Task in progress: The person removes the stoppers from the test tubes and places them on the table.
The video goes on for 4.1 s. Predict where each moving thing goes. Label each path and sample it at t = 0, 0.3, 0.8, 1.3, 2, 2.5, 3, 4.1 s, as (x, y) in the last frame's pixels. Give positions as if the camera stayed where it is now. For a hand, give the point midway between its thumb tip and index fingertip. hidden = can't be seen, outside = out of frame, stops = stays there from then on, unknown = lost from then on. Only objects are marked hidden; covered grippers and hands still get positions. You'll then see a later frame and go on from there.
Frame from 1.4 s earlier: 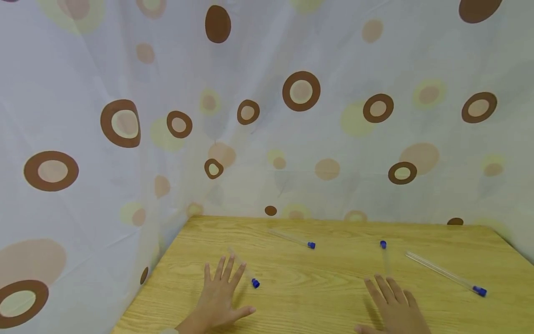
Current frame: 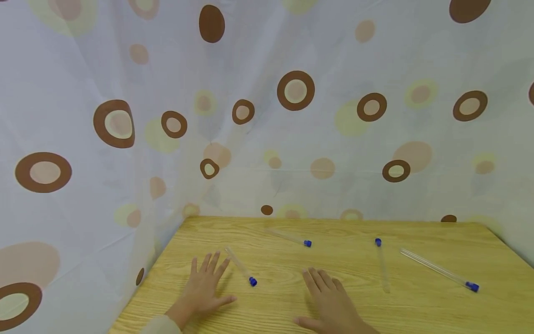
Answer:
right hand: (303, 287) (293, 285) (281, 282) (271, 275) (263, 273) (261, 274) (261, 278) (264, 278)

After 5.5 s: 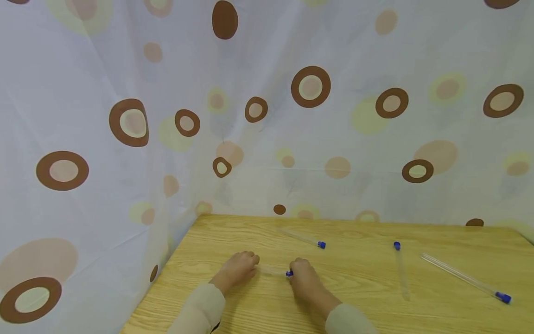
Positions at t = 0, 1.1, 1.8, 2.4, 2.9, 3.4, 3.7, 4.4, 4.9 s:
clear test tube: (264, 270) (277, 265) (286, 269) (296, 274) (302, 279) (311, 282) (316, 284) (324, 282) (329, 283)
blue stopper: (290, 274) (304, 265) (314, 270) (325, 276) (332, 279) (342, 283) (348, 287) (357, 285) (362, 286)
left hand: (263, 264) (272, 261) (279, 266) (287, 270) (292, 275) (301, 279) (305, 279) (314, 278) (318, 279)
right hand: (297, 272) (308, 264) (317, 267) (327, 274) (334, 278) (342, 280) (347, 283) (355, 280) (360, 284)

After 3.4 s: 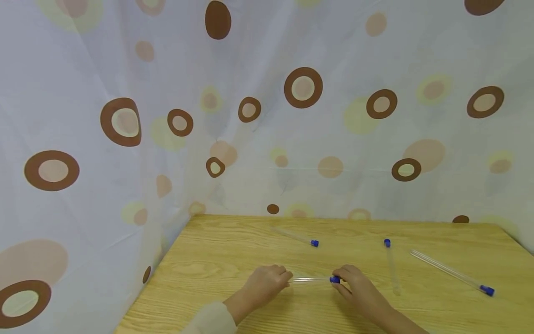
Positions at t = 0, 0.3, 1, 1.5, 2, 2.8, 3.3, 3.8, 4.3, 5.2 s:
clear test tube: (305, 279) (310, 281) (317, 279) (322, 279) (325, 279) (324, 280) (324, 281) (320, 281) (316, 280) (312, 281)
blue stopper: (335, 279) (341, 283) (349, 281) (354, 282) (357, 280) (356, 286) (357, 285) (359, 286) (360, 286) (366, 285)
left hand: (294, 276) (299, 277) (307, 276) (312, 276) (315, 275) (314, 276) (313, 276) (311, 276) (309, 277) (305, 277)
right hand: (335, 277) (340, 280) (347, 277) (352, 280) (356, 279) (355, 283) (355, 283) (356, 283) (361, 285) (367, 282)

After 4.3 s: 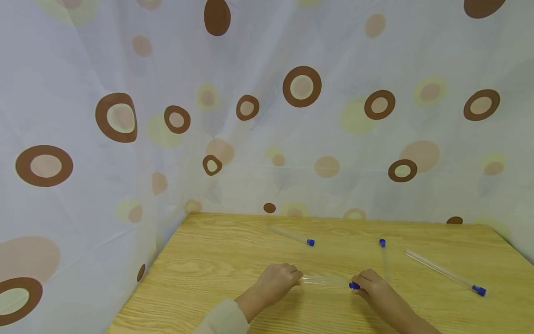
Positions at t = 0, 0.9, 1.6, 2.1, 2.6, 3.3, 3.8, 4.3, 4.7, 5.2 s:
clear test tube: (312, 279) (308, 280) (300, 275) stops
left hand: (305, 276) (301, 276) (294, 272) stops
right hand: (356, 285) (362, 282) (362, 280) (363, 279) (360, 278) (359, 277) (359, 277) (362, 278) (362, 278) (369, 282)

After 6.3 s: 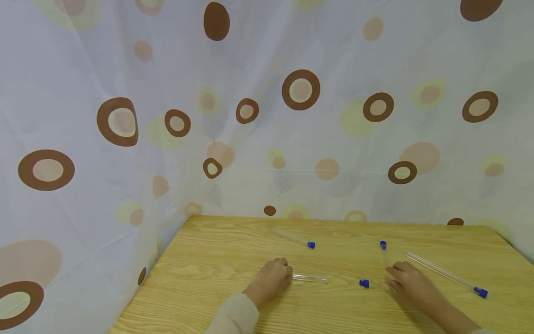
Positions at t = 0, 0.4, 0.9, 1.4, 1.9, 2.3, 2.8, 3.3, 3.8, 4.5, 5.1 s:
left hand: (295, 273) (303, 274) (319, 269) (339, 272) (355, 277) (369, 283) (382, 293) (387, 294) (390, 293) (385, 289) (381, 289)
right hand: (384, 272) (390, 271) (400, 274) (398, 272) (397, 271) (395, 266) (394, 264) (391, 262) (389, 263) (386, 265) (386, 266)

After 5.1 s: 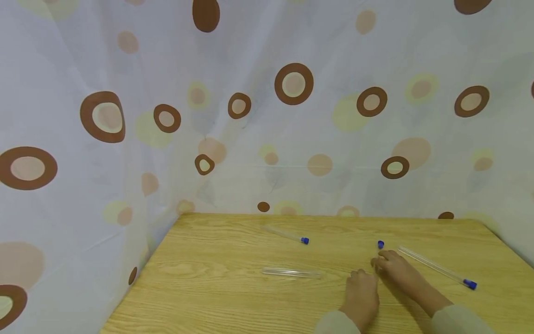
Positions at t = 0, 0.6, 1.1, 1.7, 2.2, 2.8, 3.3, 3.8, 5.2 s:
clear test tube with blue stopper: (377, 269) (374, 270) (377, 272) (376, 278) (374, 283) (370, 284) (362, 284) (358, 288) (341, 295)
right hand: (379, 261) (378, 261) (380, 265) (384, 267) (387, 275) (383, 280) (377, 283) (371, 283) (357, 290)

